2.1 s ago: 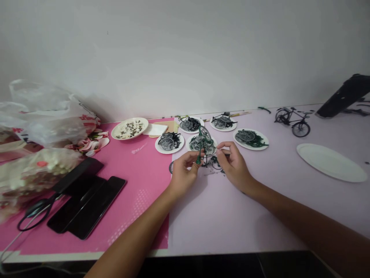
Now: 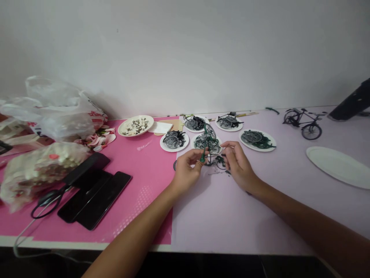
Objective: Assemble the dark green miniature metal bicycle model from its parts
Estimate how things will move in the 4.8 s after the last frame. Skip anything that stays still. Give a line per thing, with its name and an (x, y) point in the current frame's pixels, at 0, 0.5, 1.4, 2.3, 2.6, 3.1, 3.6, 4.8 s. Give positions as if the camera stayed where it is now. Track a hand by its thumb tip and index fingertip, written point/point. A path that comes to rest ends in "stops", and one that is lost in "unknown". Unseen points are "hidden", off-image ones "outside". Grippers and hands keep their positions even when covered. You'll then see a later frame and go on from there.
dark green miniature bicycle frame with wheel: (206, 144) (207, 144) (186, 141) (182, 132) (187, 137) (192, 140) stops
small thin screwdriver: (222, 154) (225, 156) hidden (240, 161) (238, 151) (223, 155) (232, 149) (231, 153)
small grey chain guard: hidden hidden (254, 190) (243, 178) (233, 160) (218, 160) (220, 165) (220, 165)
left hand: (209, 159)/(208, 154) (207, 160)/(208, 154) (197, 145)/(189, 146) (192, 139)/(181, 139) (193, 145)/(182, 145) (193, 149)/(186, 150) (194, 150)/(187, 151) (196, 151)/(188, 151)

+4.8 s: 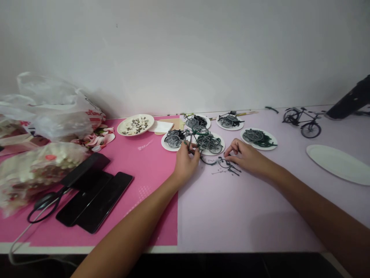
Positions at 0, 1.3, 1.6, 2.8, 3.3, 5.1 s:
dark green miniature bicycle frame with wheel: (198, 140) (200, 142) (200, 142) (207, 147) (209, 146) (206, 147)
left hand: (199, 150)/(192, 150) (198, 151)/(193, 151) (199, 151)/(194, 151) (211, 157)/(208, 154) (212, 158)/(208, 156) (214, 156)/(210, 150)
right hand: (223, 157)/(234, 155) (223, 161)/(230, 158) (220, 158)/(233, 155) (220, 153)/(237, 151) (220, 153)/(237, 152) (228, 147)/(230, 150)

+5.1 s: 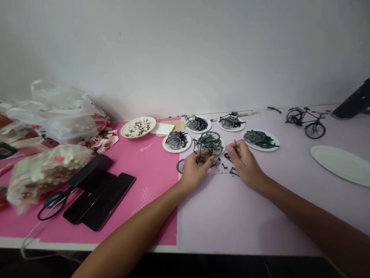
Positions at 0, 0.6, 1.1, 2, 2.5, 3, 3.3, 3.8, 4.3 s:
small thin screwdriver: (236, 148) (226, 152) (225, 155) stops
right hand: (228, 148)/(230, 151) (221, 153)/(216, 151) (218, 155)/(218, 155) stops

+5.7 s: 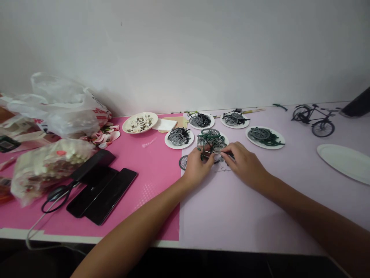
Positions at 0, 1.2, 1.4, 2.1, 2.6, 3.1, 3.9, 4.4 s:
right hand: (223, 155)/(224, 155) (225, 148)/(228, 156) (224, 148)/(227, 156) (226, 149)/(229, 156) (225, 151)/(230, 158) (224, 153)/(228, 158) (223, 152)/(233, 162) (224, 151)/(234, 161)

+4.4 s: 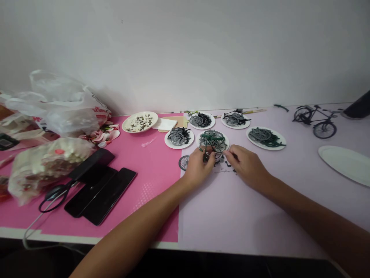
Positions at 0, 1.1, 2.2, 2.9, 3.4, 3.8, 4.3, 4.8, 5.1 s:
dark green miniature bicycle frame with wheel: (210, 144) (209, 144) (205, 142) (205, 143) (209, 145) (217, 144) (220, 145) stops
small thin screwdriver: (230, 154) (229, 156) (234, 148) (234, 158) (234, 158) (242, 147) stops
left hand: (214, 153)/(216, 152) (211, 151)/(215, 152) (208, 148)/(210, 149) (207, 148)/(210, 151) (211, 151)/(214, 156) (218, 156)/(220, 161) (220, 157)/(223, 161) (222, 159)/(225, 163) (222, 159)/(224, 161)
right hand: (224, 152)/(235, 161) (224, 158)/(226, 156) (225, 152)/(231, 156) (224, 158)/(227, 158) (220, 160)/(237, 159) (222, 158)/(242, 156) (223, 157)/(240, 156) (222, 155)/(231, 153) (224, 154)/(235, 155)

